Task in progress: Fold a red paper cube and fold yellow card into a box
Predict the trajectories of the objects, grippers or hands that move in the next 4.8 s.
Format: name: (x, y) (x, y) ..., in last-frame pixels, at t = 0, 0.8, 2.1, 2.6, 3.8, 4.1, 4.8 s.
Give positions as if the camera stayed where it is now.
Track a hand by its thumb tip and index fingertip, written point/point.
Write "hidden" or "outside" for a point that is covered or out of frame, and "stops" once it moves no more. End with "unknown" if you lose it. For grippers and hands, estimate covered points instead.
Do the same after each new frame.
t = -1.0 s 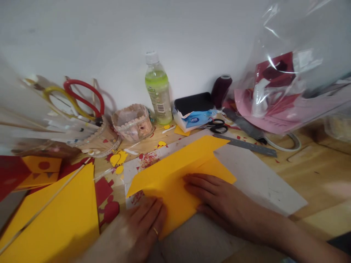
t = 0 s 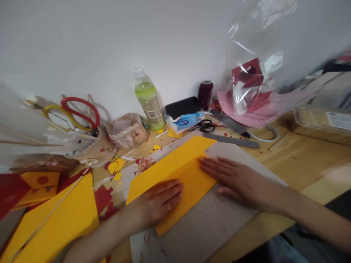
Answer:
folded yellow card: (175, 179) (179, 179) (177, 178) (177, 179) (174, 172) stops
metal ruler: (231, 140) (222, 136) (200, 185) (251, 184) (187, 188) (181, 196) outside
left hand: (173, 204)/(182, 195) (171, 201)/(183, 195) (168, 200)/(183, 195) (170, 202)/(182, 196) (163, 190)/(176, 183) (163, 189)/(176, 185) (161, 190)/(176, 186)
right hand: (215, 189)/(201, 167) (227, 140)/(226, 140) (204, 190)/(213, 195) (232, 168)/(243, 177) (207, 200)/(189, 189) (202, 212)/(185, 198) outside

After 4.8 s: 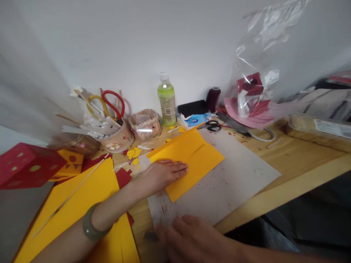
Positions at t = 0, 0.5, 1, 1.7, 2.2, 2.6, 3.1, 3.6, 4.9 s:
folded yellow card: (186, 159) (186, 158) (186, 156) (185, 157) (185, 156) (193, 162) (197, 162) (200, 172) (196, 169)
metal ruler: (152, 236) (176, 200) (191, 185) (255, 173) (239, 162) (247, 141) (257, 138) stops
left hand: (175, 174)/(188, 172) (175, 175)/(187, 171) (178, 190)/(188, 170) (178, 201)/(189, 170) (177, 203)/(188, 171) (192, 193)/(190, 167) (180, 182)/(197, 159) (165, 185)/(173, 185) (181, 182)/(189, 173)
right hand: (170, 234)/(168, 232) (191, 219)/(180, 210) (210, 195)/(186, 181) (231, 154)/(224, 144) (215, 148)/(207, 140) (232, 127)/(228, 117) (215, 136)/(206, 128) (235, 155)/(226, 148) (215, 164)/(207, 148)

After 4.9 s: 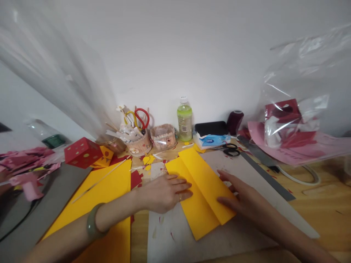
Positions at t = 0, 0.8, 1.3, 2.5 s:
folded yellow card: (200, 191) (184, 191) (200, 184) (209, 176)
left hand: (182, 201)/(192, 194) (181, 203)/(185, 201) (199, 195)/(207, 188) (160, 171)/(169, 169)
right hand: (222, 192)/(217, 172) (208, 208)/(189, 190) (206, 210)/(205, 182) (255, 192)/(251, 186)

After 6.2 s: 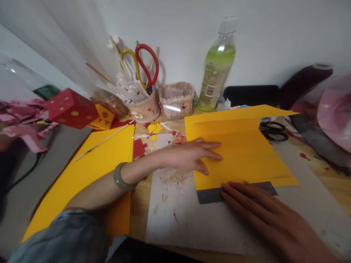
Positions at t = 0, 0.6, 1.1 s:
left hand: (208, 174)/(223, 159) (209, 174)/(222, 159) (209, 180)/(213, 178)

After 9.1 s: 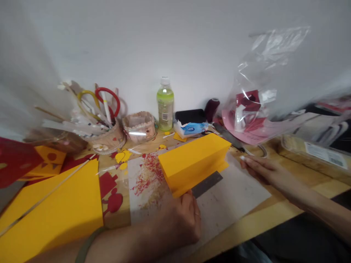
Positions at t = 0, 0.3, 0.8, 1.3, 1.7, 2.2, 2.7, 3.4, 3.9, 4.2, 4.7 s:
metal ruler: (204, 186) (205, 186) (204, 186) (197, 191) (196, 189) (196, 189) (197, 189) (196, 190) (200, 188) stops
white pen with orange band: (214, 118) (240, 143) (270, 173) (235, 169) (210, 159) (222, 168) (221, 169) (220, 169) (238, 155) (242, 154) (247, 154)
left hand: (192, 209)/(195, 199) (197, 211)/(197, 199) (197, 212)/(197, 199) (195, 214)/(198, 199) (199, 211)/(197, 197) (198, 208)/(197, 203) (198, 209)/(196, 203) (199, 210)/(197, 203) (199, 215)/(198, 205) stops

